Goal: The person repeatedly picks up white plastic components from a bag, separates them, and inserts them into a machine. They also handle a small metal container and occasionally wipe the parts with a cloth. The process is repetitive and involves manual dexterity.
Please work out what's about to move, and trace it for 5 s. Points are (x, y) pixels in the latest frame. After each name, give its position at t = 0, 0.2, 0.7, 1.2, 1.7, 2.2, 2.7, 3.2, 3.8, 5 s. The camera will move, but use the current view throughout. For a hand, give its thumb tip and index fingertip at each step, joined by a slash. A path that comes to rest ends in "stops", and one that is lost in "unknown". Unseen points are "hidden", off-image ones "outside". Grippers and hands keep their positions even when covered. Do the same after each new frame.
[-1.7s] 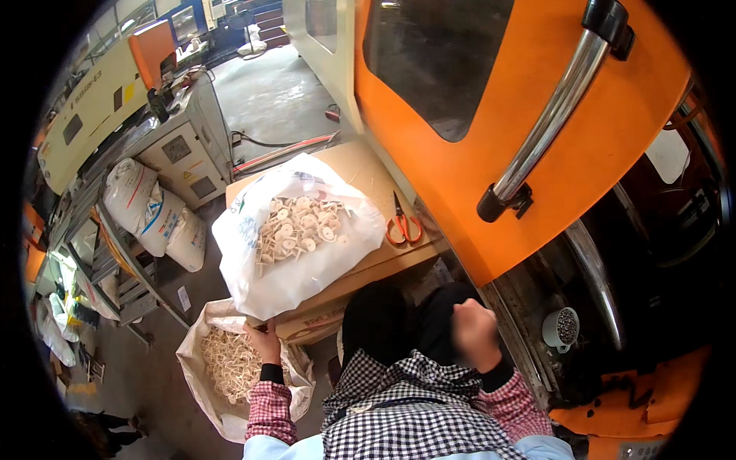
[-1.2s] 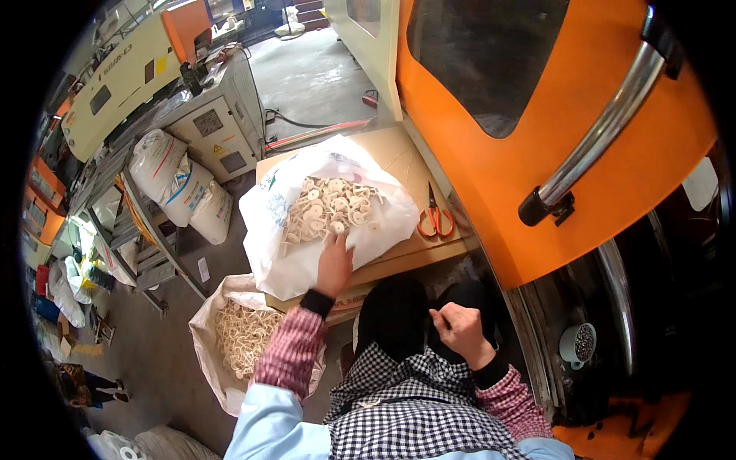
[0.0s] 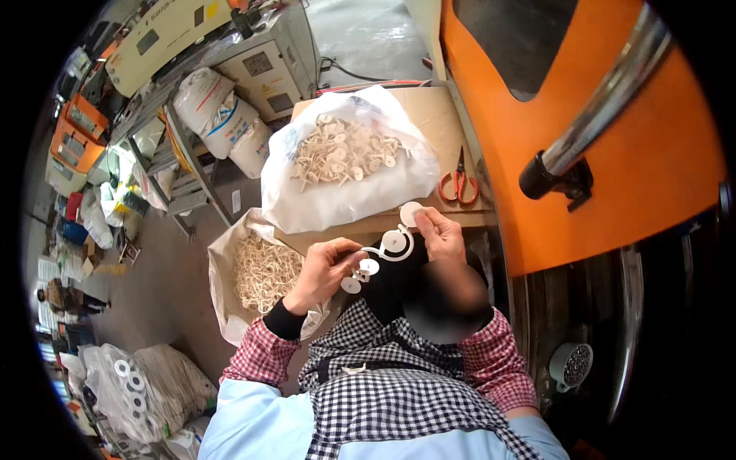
white curved plastic runner with discs: (382, 250) (381, 252) (382, 252) (366, 235) (355, 231) (351, 230) (302, 175) hidden hidden hidden
handful of small metal inserts: hidden hidden hidden hidden hidden hidden hidden hidden (580, 360) (572, 336)
left hand: (363, 255)/(364, 253) (364, 255)/(369, 258) (368, 260)/(373, 261) (354, 248)/(359, 248) (346, 244)/(354, 244) (341, 246)/(349, 247) (302, 177)/(300, 178) (445, 254)/(450, 249) (584, 351)/(575, 363) (586, 331)/(584, 339)
right hand: (419, 211)/(406, 213) (416, 212)/(408, 204) (390, 238)/(388, 237) (373, 252)/(371, 268) (375, 257)/(374, 238) (368, 271)/(360, 254) (506, 311)/(508, 294) (566, 362)/(577, 352) (578, 371)/(584, 366) (663, 303)/(665, 299)

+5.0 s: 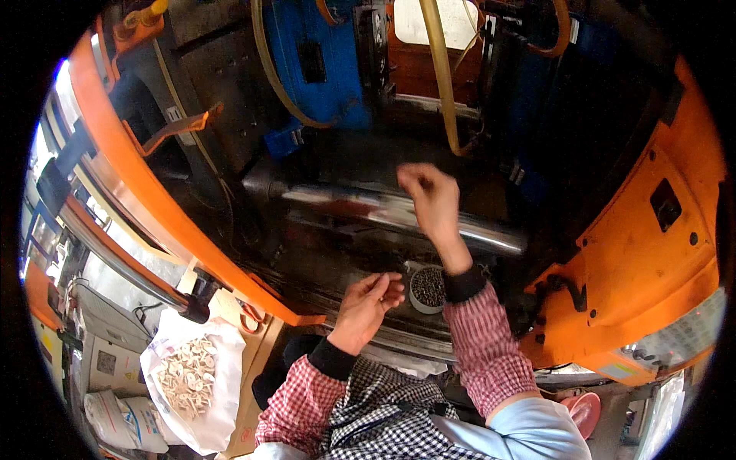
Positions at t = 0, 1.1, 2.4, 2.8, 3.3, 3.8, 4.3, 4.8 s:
handful of small metal inserts: (385, 293) hidden (346, 285) hidden hidden hidden (333, 285) hidden
left hand: (386, 278)/(398, 279) (364, 307)/(378, 307) (337, 266)/(354, 268) (351, 294)/(366, 296) (346, 293)/(361, 295) (344, 291)/(356, 294) (322, 279)/(338, 296) (332, 288)/(354, 295)
right hand: (407, 175)/(408, 171) (390, 83)/(399, 71) (361, 198)/(358, 197) (395, 62)/(398, 63) (388, 63)/(392, 61) (395, 71)/(395, 67) (338, 287)/(337, 276) (396, 64)/(401, 58)

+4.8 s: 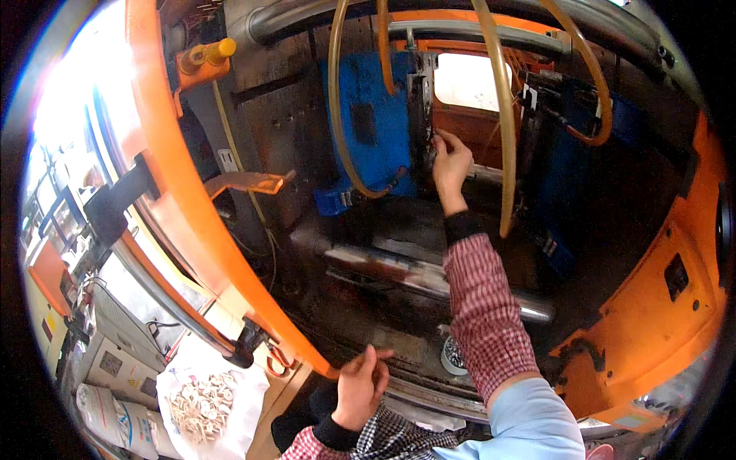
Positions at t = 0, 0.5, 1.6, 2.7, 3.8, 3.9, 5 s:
left hand: (370, 347)/(390, 355) (371, 360)/(387, 369) (363, 362)/(380, 372) (222, 332)/(201, 315) (225, 332)/(202, 327) (227, 331)/(204, 326) (230, 333)/(211, 325)
right hand: (440, 138)/(444, 131) (429, 110)/(441, 102) (383, 229)/(383, 225) (435, 96)/(438, 97) (439, 118)/(433, 103) (439, 124)/(434, 109) (433, 164)/(430, 152)

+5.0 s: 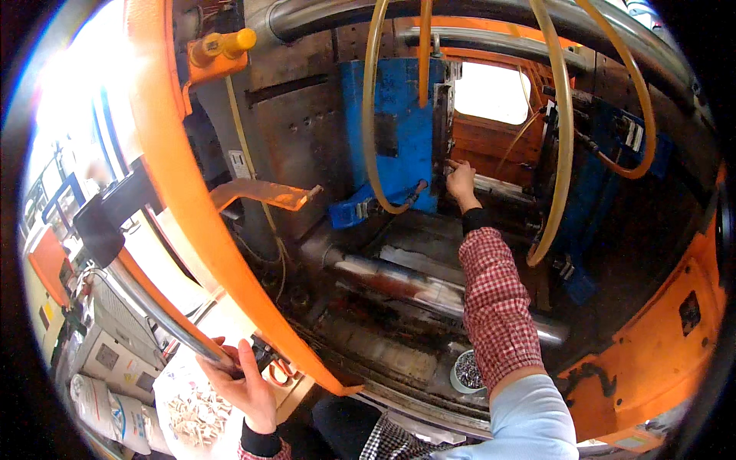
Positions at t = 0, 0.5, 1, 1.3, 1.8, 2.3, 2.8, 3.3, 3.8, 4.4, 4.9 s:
orange sliding machine door with window and handle: (178, 207) (204, 209) (429, 270) (487, 336) (255, 323) stops
white curved plastic runner with discs: hidden hidden hidden hidden hidden (217, 409) (225, 438) outside outside outside outside
left hand: (238, 344)/(218, 334) (245, 354)/(252, 356) outside/(484, 452) outside unknown
right hand: (453, 176)/(450, 163) (355, 434)/(376, 428) (358, 448)/(360, 444) (369, 456)/(371, 452) (338, 444)/(337, 439) (220, 422)/(221, 414) (244, 438)/(235, 435) outside (260, 455)/outside outside outside/(237, 459)

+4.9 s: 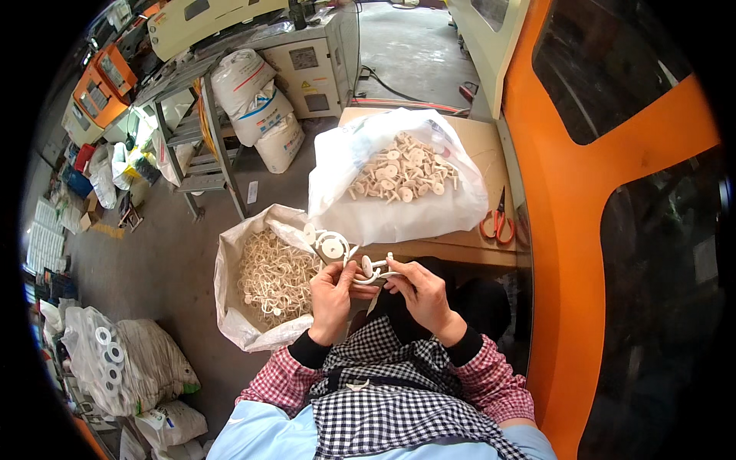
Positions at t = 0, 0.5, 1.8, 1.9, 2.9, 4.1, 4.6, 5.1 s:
white curved plastic runner with discs: (350, 255) (367, 278) (384, 262) (392, 262) (385, 287) (358, 264) (370, 268) (349, 258)
left hand: (353, 263)/(363, 271) (363, 288)/(368, 283) (383, 284)/(382, 279) (383, 288)/(378, 279) (376, 294)/(378, 279) (358, 274)/(367, 274) (353, 287)/(355, 281) (351, 271)/(357, 273)
right hand: (395, 279)/(393, 257) (406, 265)/(404, 275) (416, 269)/(416, 280) (418, 265)/(417, 275) (404, 260)/(386, 255) (397, 271)/(402, 274) (399, 268)/(398, 280) (390, 253)/(377, 237)

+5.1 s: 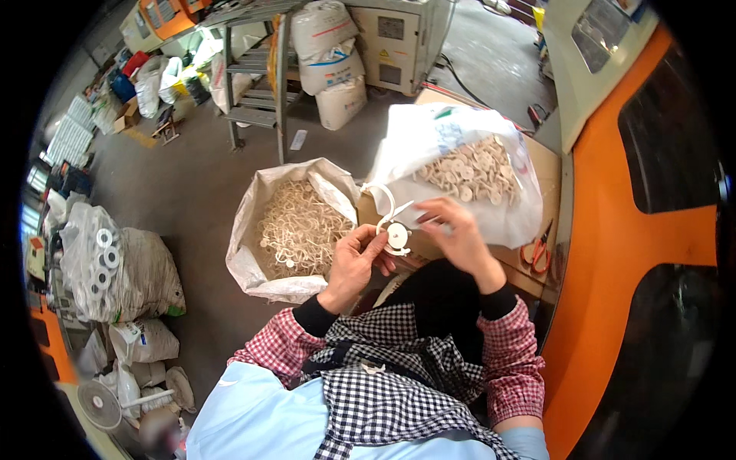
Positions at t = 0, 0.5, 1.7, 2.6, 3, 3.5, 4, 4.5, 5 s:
orange sliding machine door with window and handle: (638, 253) (638, 253) (638, 253) (638, 253) (638, 253) (638, 253) (659, 398) hidden (693, 329)
white curved plastic runner with discs: (386, 221) (410, 243) (292, 267) hidden hidden hidden hidden hidden hidden
small white plastic disc with stem: (397, 236) (416, 276) (460, 246) (496, 200) (428, 276) hidden hidden hidden hidden
left hand: (386, 235)/(390, 239) (403, 250)/(406, 259) (294, 279)/(296, 281) (349, 277)/(350, 277) (429, 264)/(434, 269) (486, 190)/(482, 181) unknown
right hand: (427, 228)/(419, 208) (420, 276)/(413, 264) (468, 241)/(456, 243) (498, 206)/(500, 209) (436, 277)/(436, 280) (503, 318)/(490, 331) (480, 363)/(477, 366) (475, 407)/(478, 402) (535, 445)/(543, 441)

